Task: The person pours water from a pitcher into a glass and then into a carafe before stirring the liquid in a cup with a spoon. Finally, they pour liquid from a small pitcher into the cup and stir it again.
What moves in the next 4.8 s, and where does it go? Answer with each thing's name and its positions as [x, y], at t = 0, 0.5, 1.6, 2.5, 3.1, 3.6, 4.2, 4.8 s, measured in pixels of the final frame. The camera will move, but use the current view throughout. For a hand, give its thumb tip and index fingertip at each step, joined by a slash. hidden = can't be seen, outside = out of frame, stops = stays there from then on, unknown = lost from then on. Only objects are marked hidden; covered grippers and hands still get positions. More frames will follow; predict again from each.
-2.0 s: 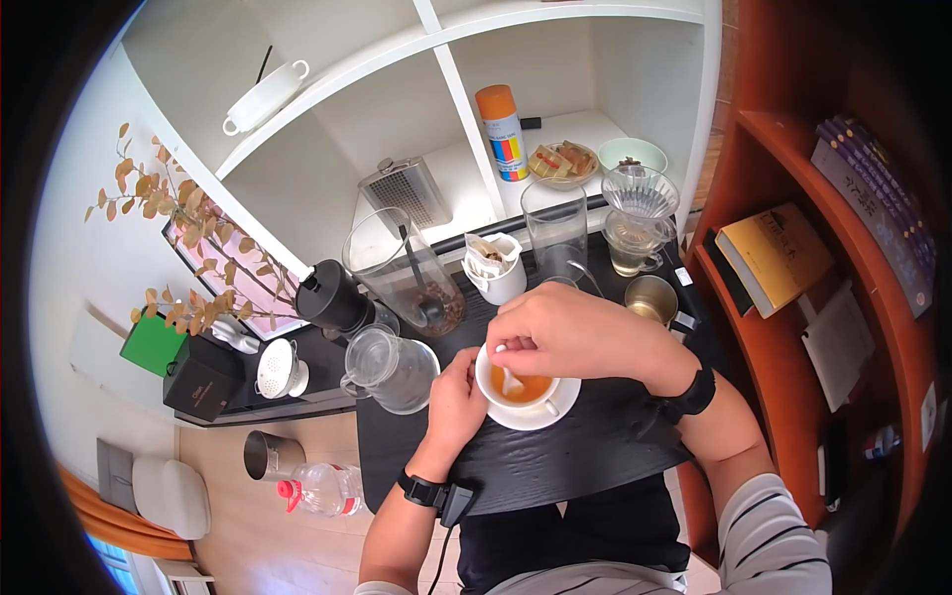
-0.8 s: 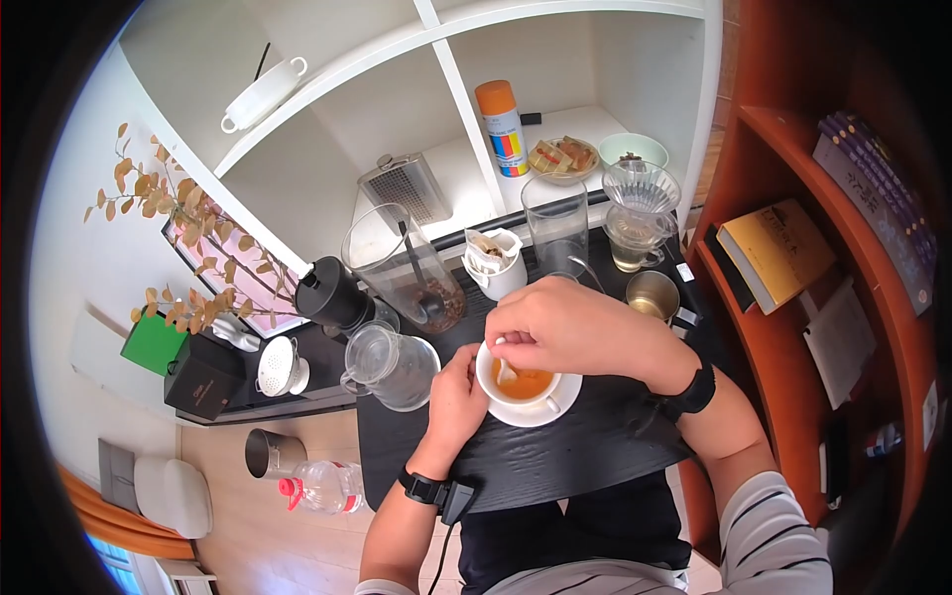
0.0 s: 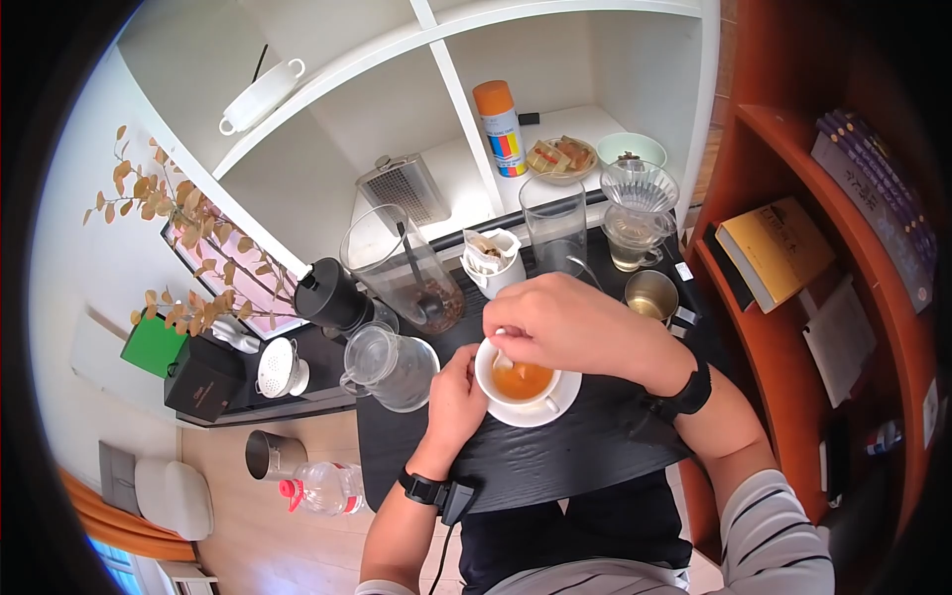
right hand: [506, 347]/[510, 338] [505, 370]/[505, 362] [499, 347]/[507, 341] [501, 369]/[504, 364] [507, 350]/[512, 341] [504, 360]/[509, 355] [509, 352]/[518, 348] [510, 347]/[519, 344]

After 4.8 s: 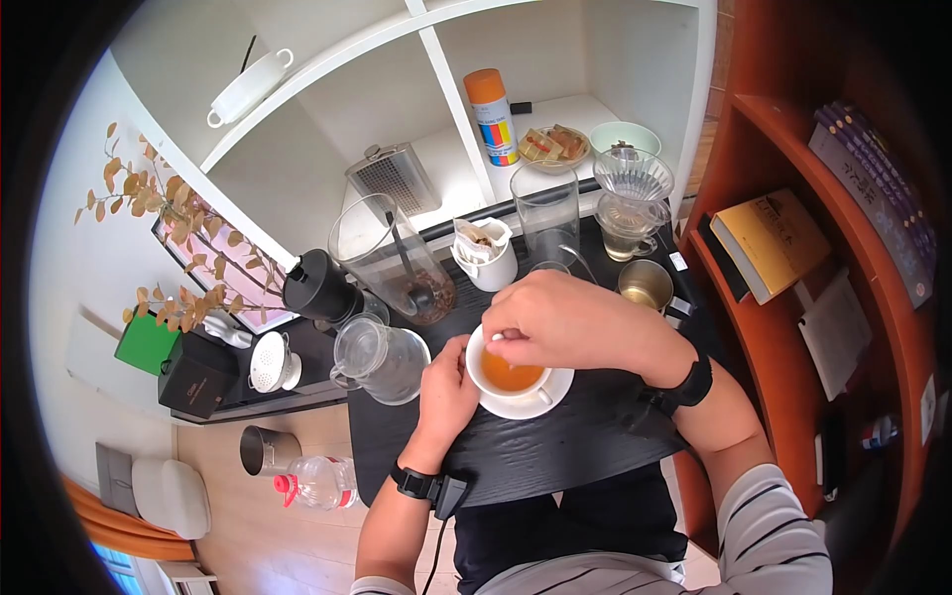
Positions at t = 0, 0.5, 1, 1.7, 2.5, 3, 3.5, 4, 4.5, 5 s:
white ceramic spoon: [498, 341] [502, 332] [494, 355] [491, 340] [503, 336] [501, 347] [501, 338] [515, 333] [523, 345] [514, 320]
right hand: [502, 338]/[510, 335] [500, 338]/[510, 333] [502, 348]/[512, 342] [502, 337]/[496, 330] [516, 325]/[504, 318] [524, 328]/[517, 325] [528, 321]/[523, 319] [546, 292]/[539, 295] [538, 303]/[533, 312] [544, 291]/[537, 292]

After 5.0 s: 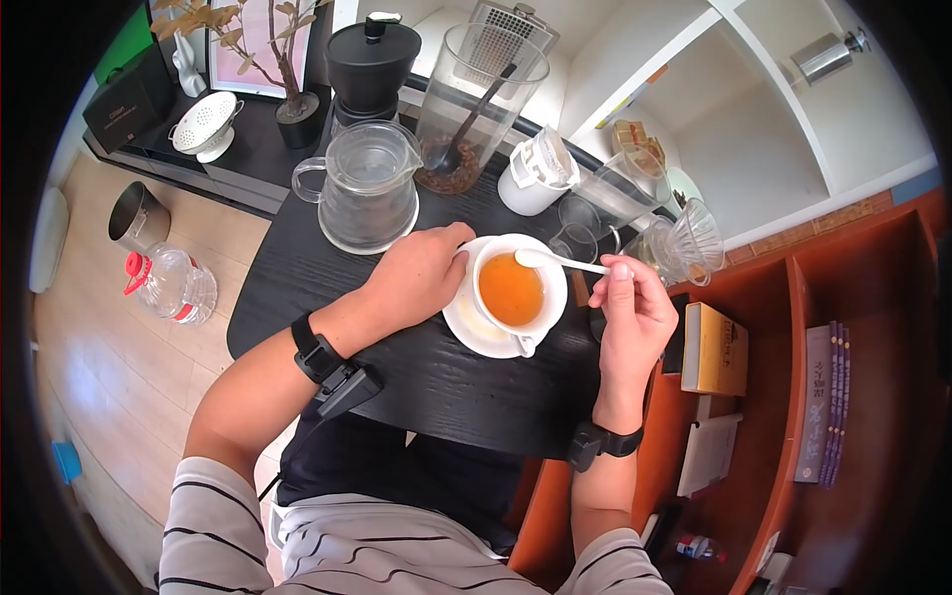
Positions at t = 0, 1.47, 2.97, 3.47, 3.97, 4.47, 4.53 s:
white ceramic spoon: [561, 262] [545, 301] [548, 276] [531, 294] [538, 270] [533, 284] [536, 281]
right hand: [617, 262]/[601, 256] [592, 272]/[580, 270] [582, 276]/[576, 270] [570, 282]/[564, 277] [587, 275]/[576, 267] [584, 286]/[570, 280] [586, 284]/[573, 279]

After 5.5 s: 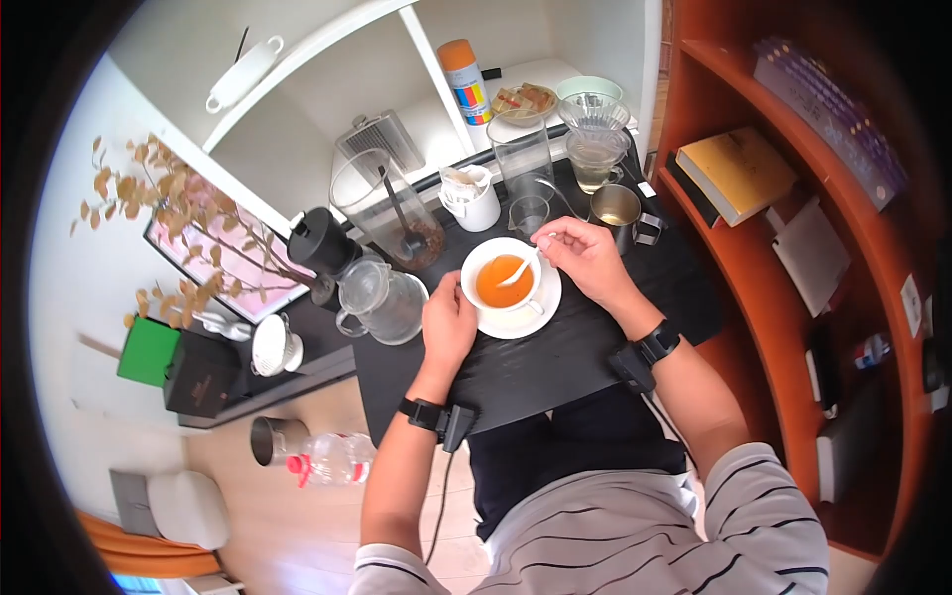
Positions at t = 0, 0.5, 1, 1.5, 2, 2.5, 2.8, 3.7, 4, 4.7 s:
right hand: [540, 240]/[533, 238] [541, 245]/[533, 246] [547, 246]/[539, 242] [550, 245]/[540, 236] [539, 259]/[531, 253] [547, 243]/[536, 235] [540, 256]/[533, 250] [543, 251]/[536, 250] [548, 242]/[539, 238] [548, 243]/[539, 244]

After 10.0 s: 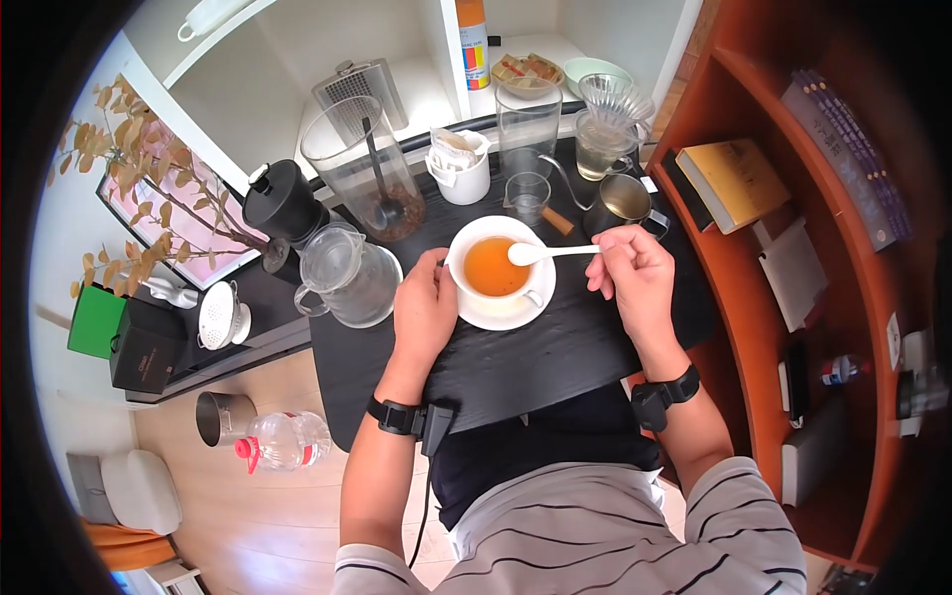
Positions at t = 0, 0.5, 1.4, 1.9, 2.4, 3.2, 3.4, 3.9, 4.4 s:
white ceramic spoon: [555, 251] [591, 259] [581, 269] [577, 270] [580, 271] [583, 275] [581, 276] [580, 277] [582, 284]
right hand: [603, 236]/[592, 240] [641, 256]/[627, 258] [612, 280]/[612, 266] [613, 279]/[614, 264] [619, 270]/[617, 260] [624, 263]/[622, 258] stops

